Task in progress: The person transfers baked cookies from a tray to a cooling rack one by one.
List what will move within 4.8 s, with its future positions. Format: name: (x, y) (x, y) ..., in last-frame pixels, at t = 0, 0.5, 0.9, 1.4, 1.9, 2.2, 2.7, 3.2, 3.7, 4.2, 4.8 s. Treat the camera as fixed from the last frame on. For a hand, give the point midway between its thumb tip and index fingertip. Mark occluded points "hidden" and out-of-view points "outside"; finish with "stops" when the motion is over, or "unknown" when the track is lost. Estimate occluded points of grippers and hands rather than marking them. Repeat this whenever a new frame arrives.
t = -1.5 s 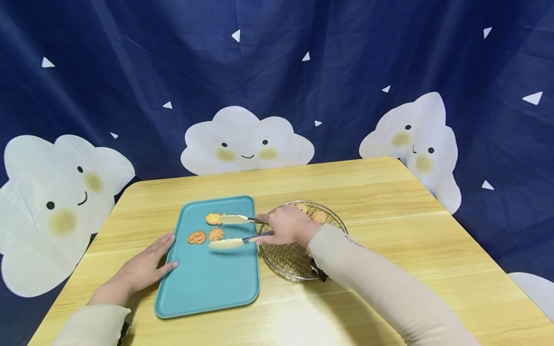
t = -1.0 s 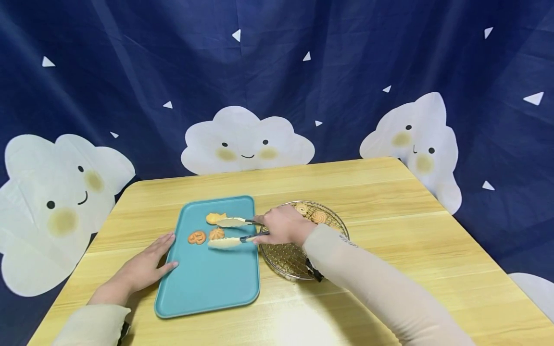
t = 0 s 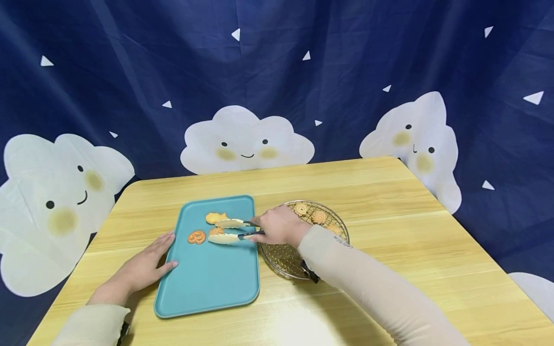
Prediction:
metal tongs with cream tips: (241, 236) (246, 234) (254, 231) (271, 229) (288, 229) (297, 230) (312, 234) (323, 237) (331, 241) (332, 241) (316, 240)
round swirl cookie: (216, 232) (219, 229) (224, 226) (238, 225) (254, 225) (262, 227) (276, 232) (287, 238) (296, 245) stops
right hand: (249, 231) (253, 229) (263, 225) (279, 223) (296, 222) (305, 223) (319, 226) (330, 229) (337, 232) (338, 230) (325, 227)

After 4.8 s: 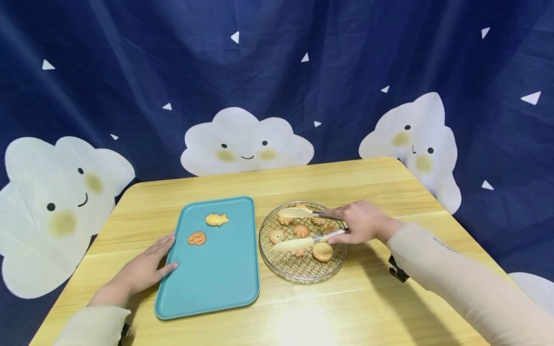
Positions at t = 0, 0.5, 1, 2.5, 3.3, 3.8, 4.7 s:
metal tongs with cream tips: (315, 240) (297, 241) (274, 238) (218, 245) (219, 243) (221, 242) (239, 234)
pretzel-shaped cookie: (197, 239) (197, 239) (197, 239) (197, 239) (197, 239) (199, 236) (208, 227)
right hand: (324, 227) (306, 226) (285, 224) (229, 234) (229, 240) (229, 240) (247, 229)

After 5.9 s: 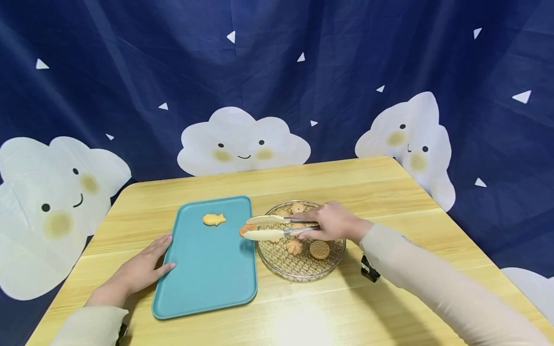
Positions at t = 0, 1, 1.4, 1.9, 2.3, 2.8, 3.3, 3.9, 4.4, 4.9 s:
metal tongs with cream tips: (286, 233) (320, 242) (332, 248) (339, 254) (340, 255) (340, 254) (334, 248) (315, 240) (292, 236) (268, 231)
pretzel-shaped cookie: (248, 230) (280, 241) (291, 250) (298, 259) (299, 261) stops
right hand: (294, 228) (329, 235) (341, 241) (346, 247) (348, 249) (347, 245) (341, 236) (324, 226) (302, 222) (279, 218)

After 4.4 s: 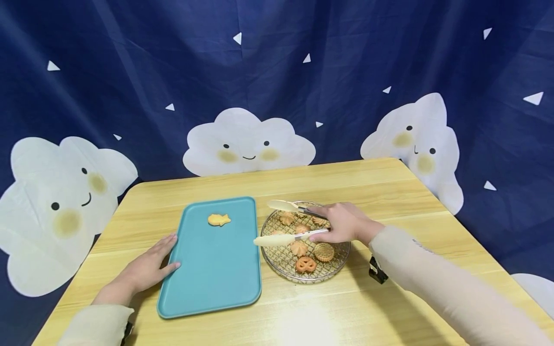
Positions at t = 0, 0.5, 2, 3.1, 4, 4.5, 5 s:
metal tongs with cream tips: (297, 237) (273, 233) (229, 227) (236, 225) (246, 221) (254, 222) (270, 232)
yellow fish-shaped cookie: (219, 220) (219, 220) (219, 220) (219, 218) (227, 212) (229, 212) (241, 221)
right hand: (307, 223) (283, 219) (240, 221) (243, 222) (253, 219) (263, 219) (280, 228)

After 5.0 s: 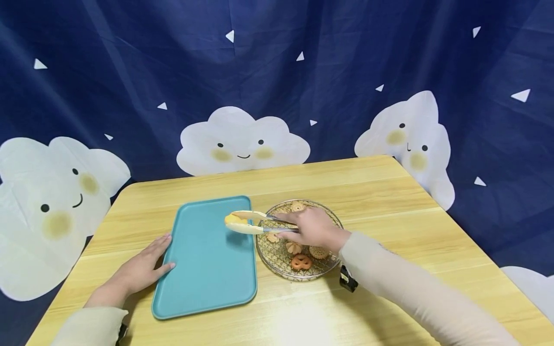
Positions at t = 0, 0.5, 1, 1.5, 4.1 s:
metal tongs with cream tips: (265, 231) (284, 243) (296, 249) (303, 253) (312, 211)
yellow fish-shaped cookie: (235, 220) (252, 235) (264, 241) (272, 246) (277, 252)
right hand: (275, 227) (294, 238) (306, 243) (314, 250) (325, 205)

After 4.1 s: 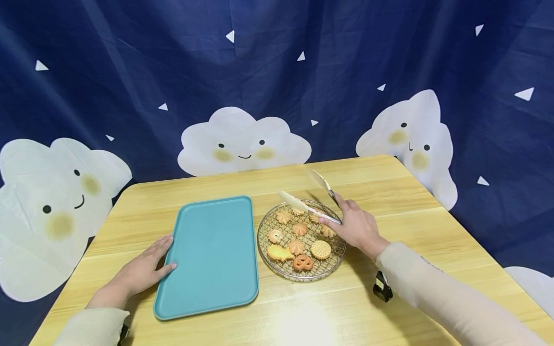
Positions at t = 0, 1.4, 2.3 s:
metal tongs with cream tips: (313, 211) (349, 208) (350, 219)
right hand: (326, 206) (365, 205) (368, 218)

